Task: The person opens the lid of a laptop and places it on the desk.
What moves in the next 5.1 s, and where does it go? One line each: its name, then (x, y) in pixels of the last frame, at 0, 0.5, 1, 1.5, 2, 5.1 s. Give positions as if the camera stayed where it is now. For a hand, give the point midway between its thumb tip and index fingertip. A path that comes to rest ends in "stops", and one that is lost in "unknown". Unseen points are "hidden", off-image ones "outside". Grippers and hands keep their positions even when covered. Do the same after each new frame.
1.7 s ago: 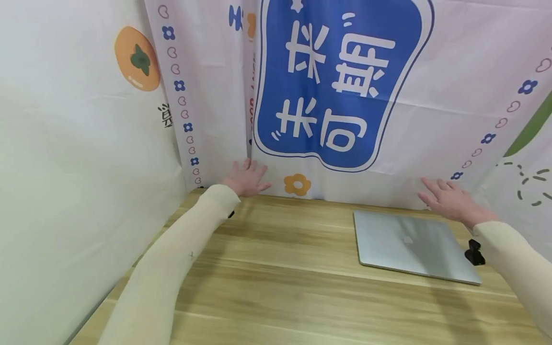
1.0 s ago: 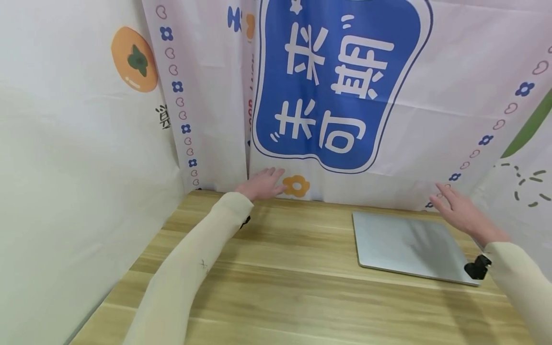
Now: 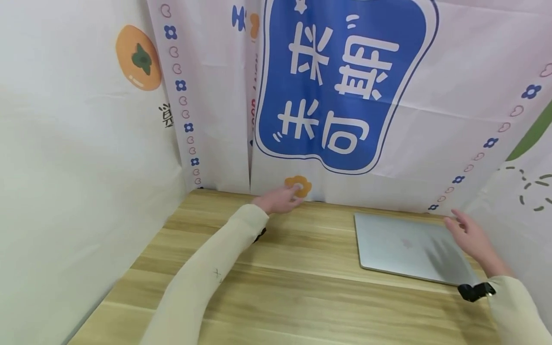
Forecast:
left hand: (296, 194) (306, 206) (319, 214) (328, 216) (334, 220) (352, 241)
right hand: (440, 212) (443, 219) (449, 227) (454, 234) (457, 240) (452, 254)

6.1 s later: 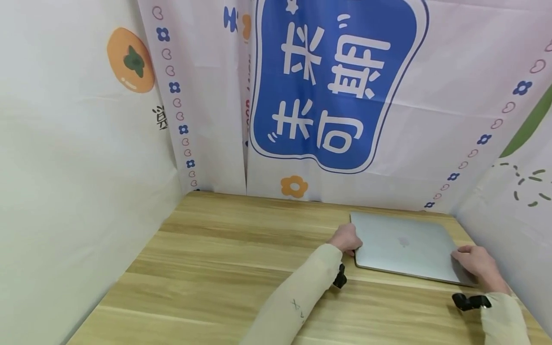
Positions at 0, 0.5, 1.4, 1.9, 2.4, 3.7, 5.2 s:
silver laptop: (406, 247) (405, 247) (400, 247) (396, 247) (392, 247) (383, 246) (373, 247)
left hand: (347, 242) (346, 243) (341, 244) (337, 243) (332, 242) (325, 242) (313, 243)

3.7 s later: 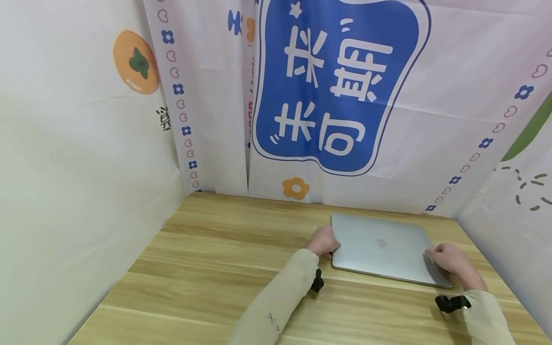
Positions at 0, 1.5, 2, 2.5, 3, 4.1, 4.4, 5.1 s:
silver laptop: (385, 248) (374, 249) (370, 250) (367, 251) (359, 251) (344, 252) (341, 252) (338, 252)
left hand: (326, 244) (315, 245) (310, 245) (308, 245) (301, 249) (287, 249) (286, 249) (281, 249)
right hand: (423, 256) (412, 252) (407, 252) (405, 254) (396, 254) (382, 255) (380, 256) (376, 256)

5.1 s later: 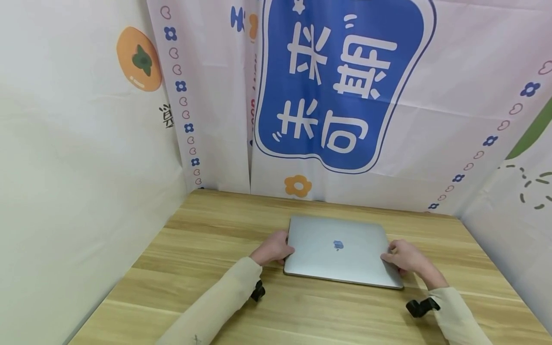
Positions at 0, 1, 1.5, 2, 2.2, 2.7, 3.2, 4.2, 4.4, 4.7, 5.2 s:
silver laptop: (340, 250) (333, 252) (332, 252) stops
left hand: (284, 246) (276, 247) (274, 246) (273, 247) (272, 246) (271, 245) (272, 245) (270, 242) (270, 244) (270, 250) (269, 256)
right hand: (378, 254) (372, 255) (370, 256) (368, 256) (367, 256) (365, 256) (363, 256) (338, 265) (327, 266) (318, 273) (316, 279)

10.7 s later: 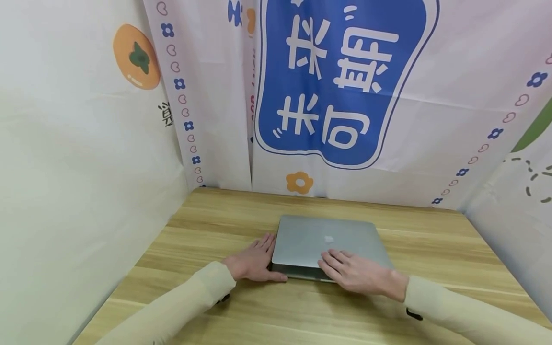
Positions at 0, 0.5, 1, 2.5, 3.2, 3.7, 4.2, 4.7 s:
right hand: (318, 268) (320, 259) (322, 252) (322, 240) (325, 234) (324, 230) (324, 227) (323, 221)

